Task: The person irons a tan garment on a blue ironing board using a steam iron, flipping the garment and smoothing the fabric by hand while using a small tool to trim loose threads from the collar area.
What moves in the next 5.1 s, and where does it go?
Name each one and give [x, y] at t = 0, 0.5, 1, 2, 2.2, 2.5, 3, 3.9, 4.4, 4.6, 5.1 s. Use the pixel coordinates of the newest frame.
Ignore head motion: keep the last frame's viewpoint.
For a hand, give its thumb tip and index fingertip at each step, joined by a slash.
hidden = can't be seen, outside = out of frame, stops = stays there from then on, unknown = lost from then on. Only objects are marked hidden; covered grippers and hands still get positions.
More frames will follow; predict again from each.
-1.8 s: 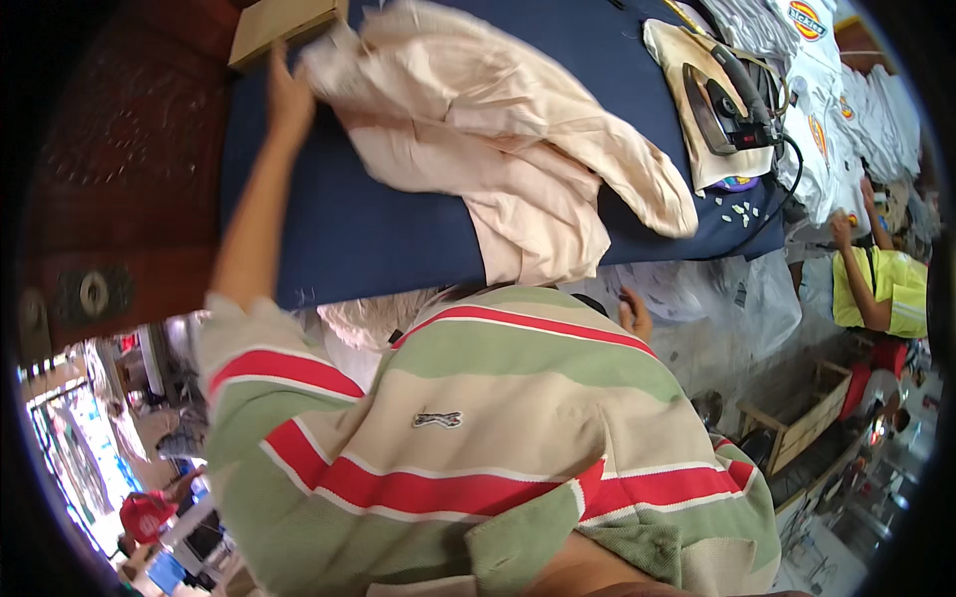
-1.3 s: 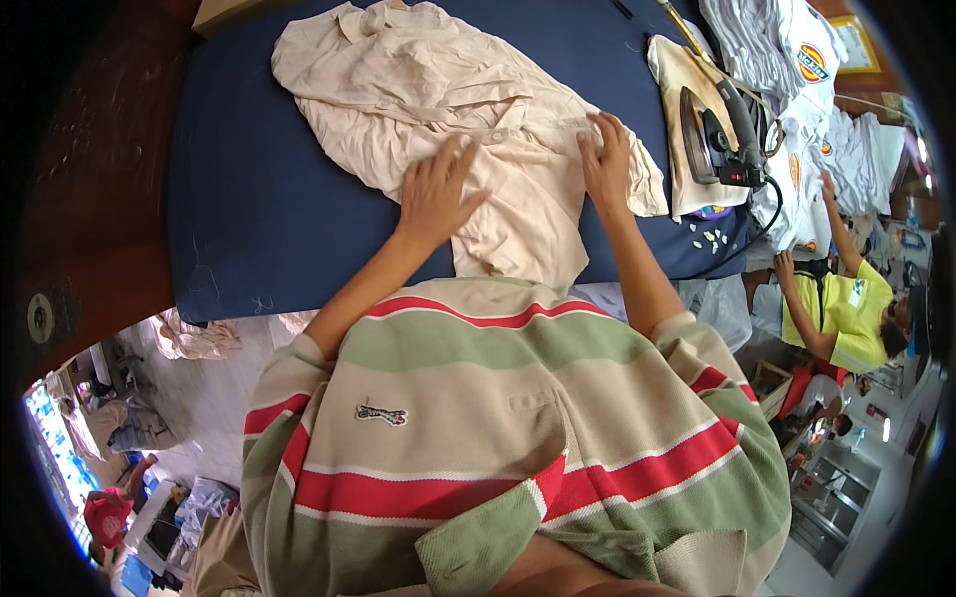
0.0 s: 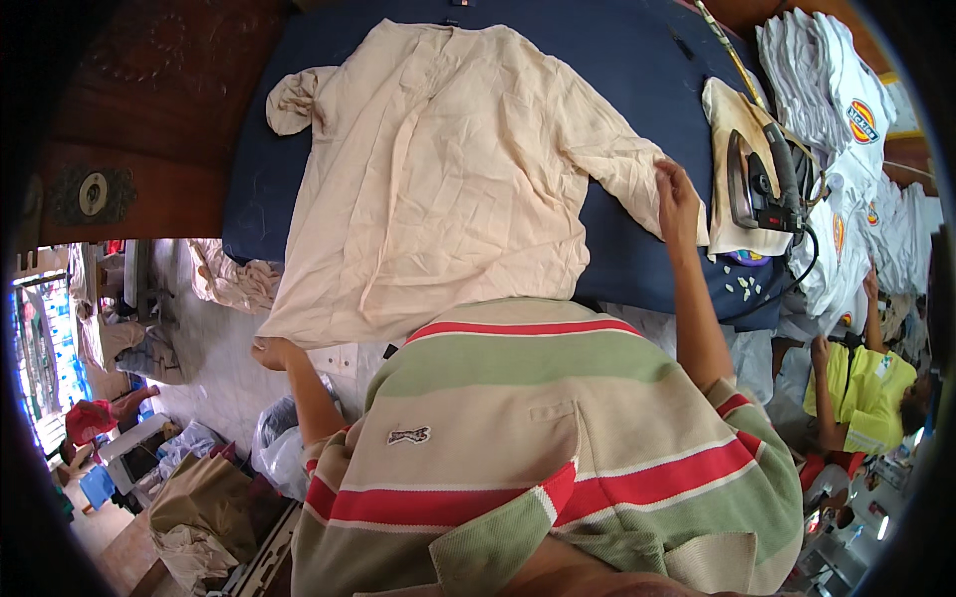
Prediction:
tan long-sleeved shirt: [441, 179] [431, 167] [442, 156] [439, 155] [440, 153] [438, 156] [439, 154] [437, 151] [436, 156] [434, 158] [432, 163]
small black thread snips: [684, 49] [684, 49] [684, 49] [669, 52] [675, 50] [572, 3] [497, 58] [477, 53] [420, 40] [442, 64] [422, 82]
left hand: [253, 335]/[254, 340] [269, 171]/[255, 158] [444, 70]/[448, 63] [430, 103]/[427, 91] [422, 95]/[428, 92] [409, 84]/[416, 82] [421, 88]/[417, 84] [410, 100]/[406, 102] [411, 90]/[407, 88] [400, 90]/[400, 92] [391, 84]/[401, 89]
right hand: [655, 175]/[652, 166] [599, 113]/[599, 105] [473, 65]/[471, 60] [674, 59]/[680, 61] [681, 53]/[686, 53] [574, 9]/[561, 24] [478, 59]/[472, 78] [459, 58]/[458, 74] [407, 52]/[402, 74] [426, 64]/[433, 81] [423, 85]/[437, 89]

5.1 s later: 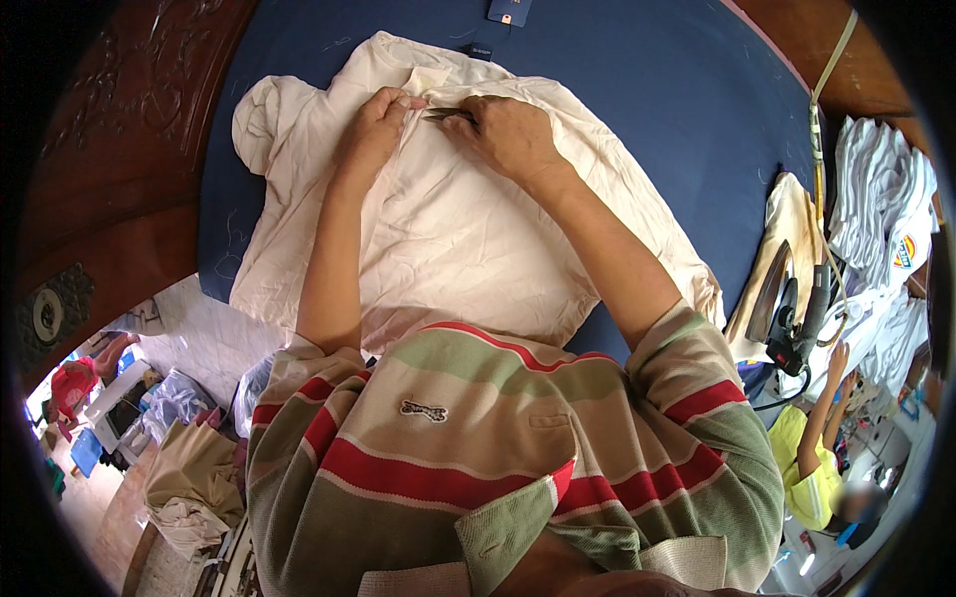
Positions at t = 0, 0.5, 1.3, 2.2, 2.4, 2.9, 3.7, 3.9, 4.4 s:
tan long-sleeved shirt: [448, 212] [449, 211] [451, 200] [493, 281] [489, 292] [508, 288] [497, 259] [481, 260] [482, 227]
small black thread snips: [450, 113] [438, 110] [718, 91] [747, 122] stops
left hand: [406, 99]/[419, 105] [405, 94]/[421, 101] [424, 86]/[408, 77] [528, 250]/[516, 224] [548, 262]/[538, 243] [508, 258]/[501, 234] [496, 318]/[513, 299] [512, 269]/[511, 245] [524, 94]/[529, 84]
right hand: [451, 119]/[468, 117] [440, 115]/[460, 119] [710, 105]/[726, 89] [550, 254]/[562, 243] [567, 263]/[576, 259] [688, 289]/[677, 284] [715, 362]/[726, 356] [717, 312]/[720, 301] [728, 286]/[738, 283]

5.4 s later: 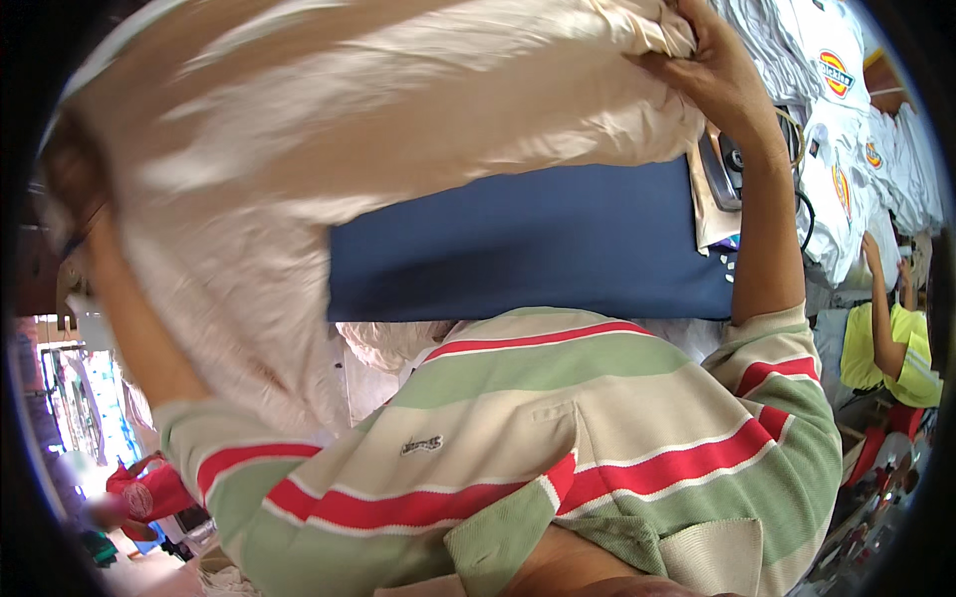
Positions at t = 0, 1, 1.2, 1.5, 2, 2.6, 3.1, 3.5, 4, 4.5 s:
tan long-sleeved shirt: [299, 142] [432, 181] [441, 189] [439, 176] [435, 181] [409, 187] [415, 192] [422, 188] [422, 185] [444, 185]
steam iron: [729, 172] [729, 172] [729, 172] [729, 172] [729, 172] [744, 169] [567, 165] [499, 117] [498, 109] [544, 168]
left hand: [109, 105]/[92, 102] [472, 152]/[474, 147] [457, 111]/[461, 103] [449, 94]/[458, 88] [479, 123]/[475, 96] [467, 234]/[463, 208] [416, 111]/[396, 111] [411, 111]/[413, 89] [399, 121]/[397, 96] [515, 107]/[514, 99]
right hand: [635, 53]/[637, 7] [608, 133]/[614, 135] [582, 141]/[578, 135] [598, 134]/[586, 117] [564, 191]/[570, 157] [746, 142]/[762, 140] [565, 142]/[565, 114] [476, 84]/[510, 82] [473, 75]/[502, 71] [522, 134]/[559, 138]

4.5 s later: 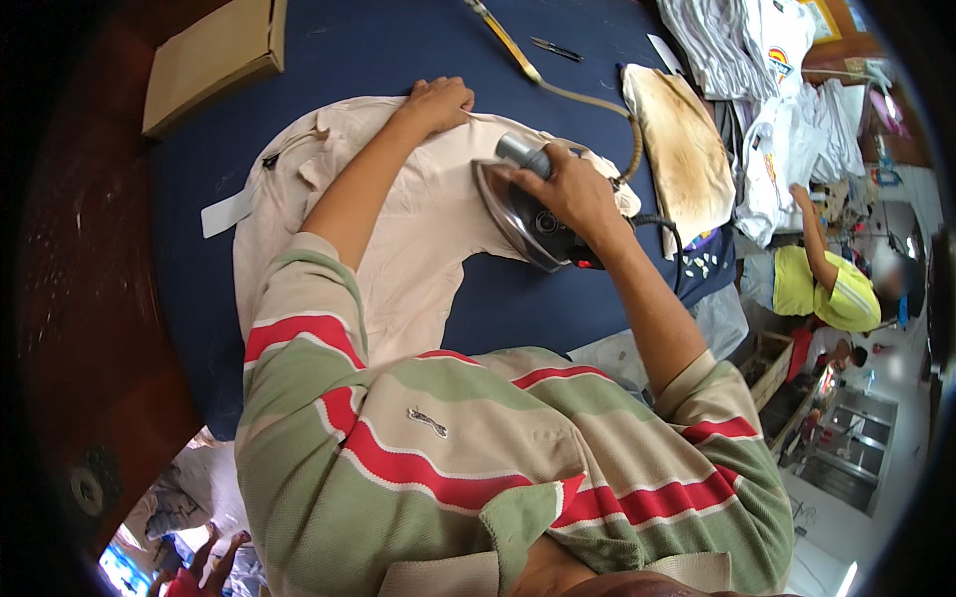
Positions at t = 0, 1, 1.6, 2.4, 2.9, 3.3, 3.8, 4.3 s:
tan long-sleeved shirt: [396, 224] [386, 215] [369, 233] stops
steam iron: [538, 209] [474, 157] [473, 144] [485, 183] [470, 151] [470, 154] [469, 188] [461, 151]
left hand: [466, 114]/[462, 103] [393, 95]/[380, 93] [394, 136]/[380, 112] [376, 142]/[365, 116] [383, 142]/[359, 129] [384, 141]/[361, 131] [401, 100]/[395, 91] [390, 86]/[392, 85]
right hand: [516, 173]/[547, 168] [445, 116]/[471, 105] [443, 98]/[466, 85] [459, 149]/[474, 123] [424, 101]/[459, 96] [432, 104]/[466, 101] [440, 139]/[475, 140] [426, 98]/[458, 100]

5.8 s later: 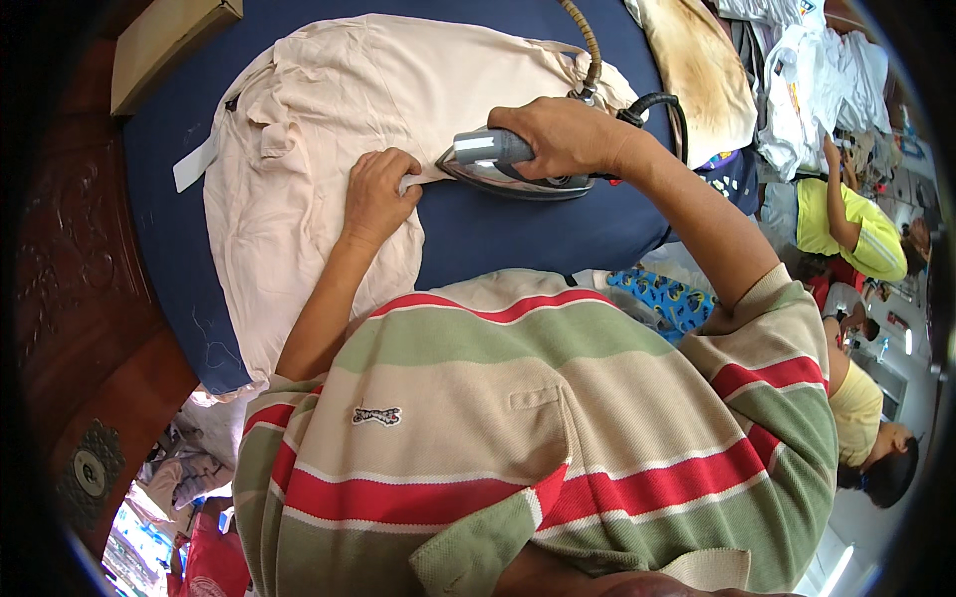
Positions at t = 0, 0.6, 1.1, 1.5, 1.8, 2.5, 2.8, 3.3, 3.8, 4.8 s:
tan long-sleeved shirt: [351, 149] [357, 143] [363, 138] [367, 141] [373, 138] [350, 135] [338, 157] [329, 155] [337, 146] [246, 239]
steam iron: [520, 164] [486, 68] [564, 160] [565, 137] [547, 134] [506, 87] [513, 162] [472, 121] [472, 88] [721, 88]
left hand: [411, 184]/[411, 172] [421, 165]/[415, 161] [398, 65]/[397, 31] [412, 24]/[403, 19] [408, 12]/[403, 12] [413, 173]/[425, 156] [411, 187]/[415, 177] [413, 188]/[415, 179] [375, 80]/[379, 58] unknown
right hand: [520, 166]/[503, 134] [441, 37]/[456, 16] [561, 140]/[564, 106] [565, 107]/[568, 70] [548, 110]/[547, 78] [484, 68]/[481, 40] [524, 170]/[505, 139] [443, 91]/[456, 59] [452, 64]/[452, 35] [723, 52]/[727, 33]

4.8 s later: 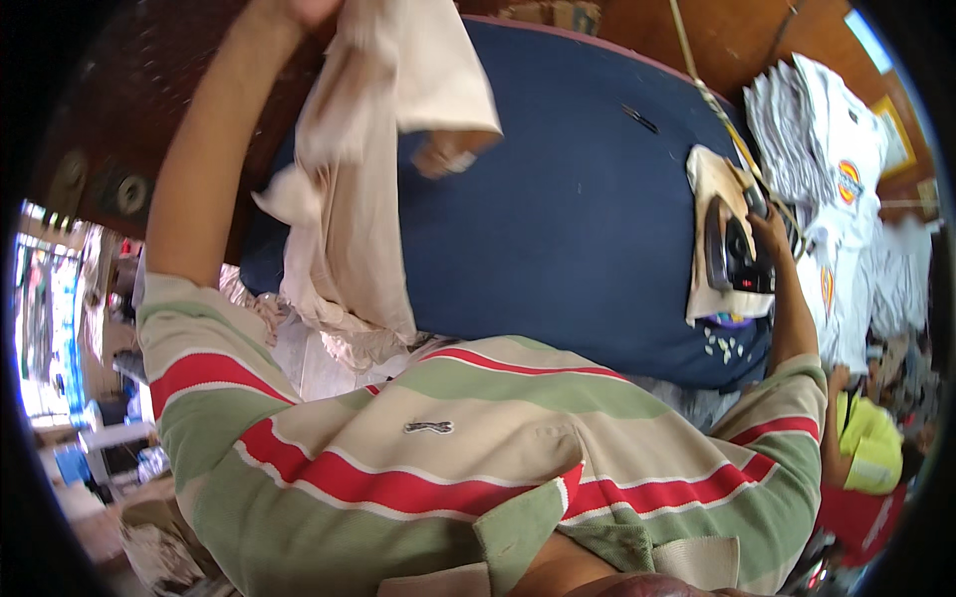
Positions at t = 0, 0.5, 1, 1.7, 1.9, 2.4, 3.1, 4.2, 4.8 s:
tan long-sleeved shirt: [366, 157] [372, 110] [381, 58] [404, 151] [425, 184] [424, 175] [449, 184] [453, 185] [456, 179]
right hand: [748, 216]/[758, 201] [525, 145]/[508, 84] [618, 82]/[602, 60] [606, 226]/[592, 199] [540, 274]/[533, 258] [531, 206]/[518, 190] [601, 231]/[601, 213] [610, 184]/[618, 179] [628, 259]/[621, 250]

